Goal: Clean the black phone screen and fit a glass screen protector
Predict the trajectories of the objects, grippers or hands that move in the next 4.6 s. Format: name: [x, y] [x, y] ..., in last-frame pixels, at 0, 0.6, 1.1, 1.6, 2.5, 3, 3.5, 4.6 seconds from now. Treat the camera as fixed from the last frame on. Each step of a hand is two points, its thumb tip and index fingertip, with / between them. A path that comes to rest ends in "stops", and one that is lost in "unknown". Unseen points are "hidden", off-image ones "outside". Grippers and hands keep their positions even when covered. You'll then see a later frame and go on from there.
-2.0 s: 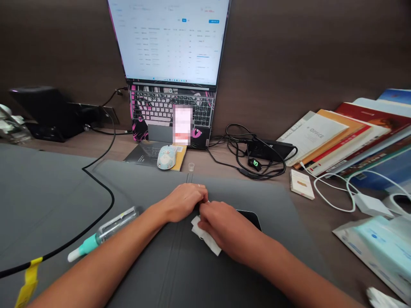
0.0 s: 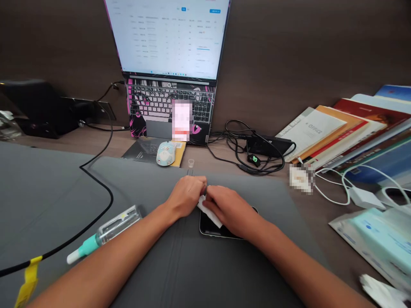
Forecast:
white folded wipe: [211, 213] [220, 211] [258, 223] [259, 221] [242, 216] [239, 215] [237, 215] [217, 200]
left hand: [203, 185]/[199, 195] [202, 184]/[200, 196] [202, 186]/[200, 196] [202, 187]/[200, 199] [204, 187]/[203, 199] [213, 204]/[209, 202] [210, 194]/[208, 203] [211, 190]/[211, 194]
right hand: [209, 200]/[212, 206] [217, 198]/[223, 204] [247, 208]/[254, 214] [248, 206]/[255, 211] [234, 202]/[241, 207] [232, 202]/[239, 207] [231, 202]/[236, 206] [223, 192]/[217, 190]

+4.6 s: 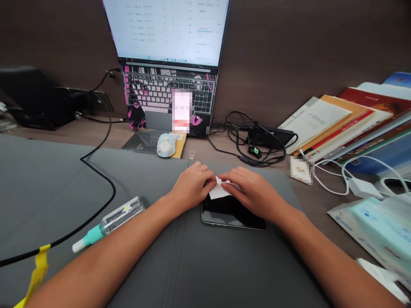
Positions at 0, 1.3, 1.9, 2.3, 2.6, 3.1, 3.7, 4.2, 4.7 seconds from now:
white folded wipe: [219, 190] [206, 169] [204, 167] stops
clear glass screen protector: [231, 211] [213, 207] [210, 205] [208, 204] [209, 204] [209, 202] [208, 202] [209, 202] [212, 202]
left hand: [213, 180]/[213, 184] [205, 174]/[200, 182] [202, 173]/[196, 183] stops
right hand: [226, 182]/[219, 180] [202, 239]/[205, 196] [195, 232]/[205, 197] [190, 227]/[202, 194] [190, 227]/[202, 194] [195, 213]/[203, 196] [201, 207]/[205, 198] [204, 206]/[205, 198] [207, 204]/[208, 197]

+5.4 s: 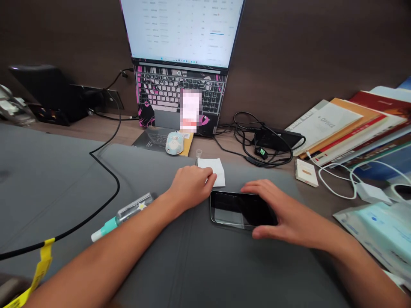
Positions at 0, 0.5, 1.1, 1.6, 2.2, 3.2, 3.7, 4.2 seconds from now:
white folded wipe: [213, 170] [213, 171] [216, 172] [214, 173] [233, 219] [241, 206] [265, 215] [243, 223]
clear glass screen protector: [243, 210] [244, 210] [253, 179] [250, 184] [250, 186] [250, 183] [253, 184] [254, 187]
left hand: [213, 174]/[205, 183] [213, 174]/[207, 181] [212, 176]/[215, 171] [207, 172]/[206, 175] [228, 215]/[230, 218] [248, 243]/[256, 213] [291, 279]/[277, 220] [265, 267]/[263, 217]
right hand: [251, 231]/[241, 193] [257, 224]/[241, 203] [270, 177]/[261, 173] [262, 179]/[258, 169] [259, 189]/[252, 176] [264, 180]/[254, 170] [268, 180]/[258, 171] [266, 181]/[258, 171]

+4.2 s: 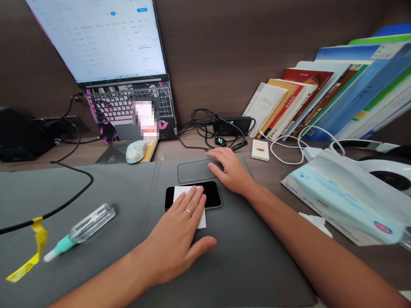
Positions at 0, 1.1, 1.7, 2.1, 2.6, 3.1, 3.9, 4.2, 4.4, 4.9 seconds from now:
white folded wipe: [190, 205] [166, 203] [163, 205] [201, 198] [205, 200] [174, 199] [208, 203] [209, 193] [198, 193] [168, 203]
left hand: [210, 238]/[208, 195] [185, 227]/[183, 191] [192, 232]/[180, 190] [239, 234]/[216, 188] [241, 239]/[220, 191] [197, 227]/[190, 188] [246, 257]/[224, 192] [245, 240]/[225, 182] [229, 239]/[213, 184] [190, 249]/[187, 192]

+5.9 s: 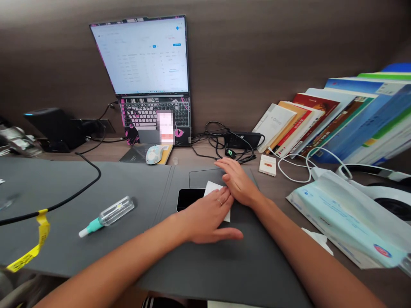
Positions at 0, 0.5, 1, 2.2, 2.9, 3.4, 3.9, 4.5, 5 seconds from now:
white folded wipe: [218, 200] [198, 206] [181, 214] [183, 202] [215, 215] [217, 200] [187, 201] [177, 218] [185, 223]
left hand: [246, 239]/[236, 193] [201, 232]/[207, 199] [185, 246]/[195, 207] [190, 236]/[194, 196] [237, 272]/[224, 208] [234, 228]/[223, 194] [196, 226]/[196, 196] [188, 253]/[192, 207] [200, 278]/[200, 216]
right hand: [224, 177]/[213, 164] [222, 175]/[213, 163] [221, 173]/[212, 163] stops

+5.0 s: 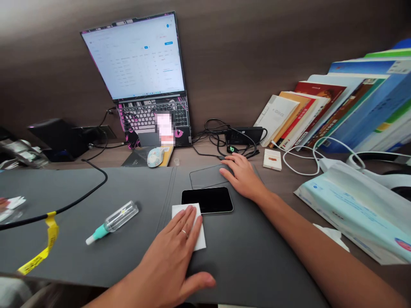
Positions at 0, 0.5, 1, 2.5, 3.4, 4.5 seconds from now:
white folded wipe: [189, 226] [222, 215] [223, 201] [178, 226] [223, 205] [176, 209]
left hand: [208, 281]/[204, 217] [267, 270]/[235, 208] [259, 234]/[231, 193] [208, 276]/[198, 215] [252, 241]/[237, 201] [181, 212]/[185, 205]
right hand: [221, 169]/[219, 163] [221, 169]/[219, 163] [221, 170]/[219, 163] [220, 170]/[219, 164] [221, 170]/[218, 164] [225, 177]/[217, 159]

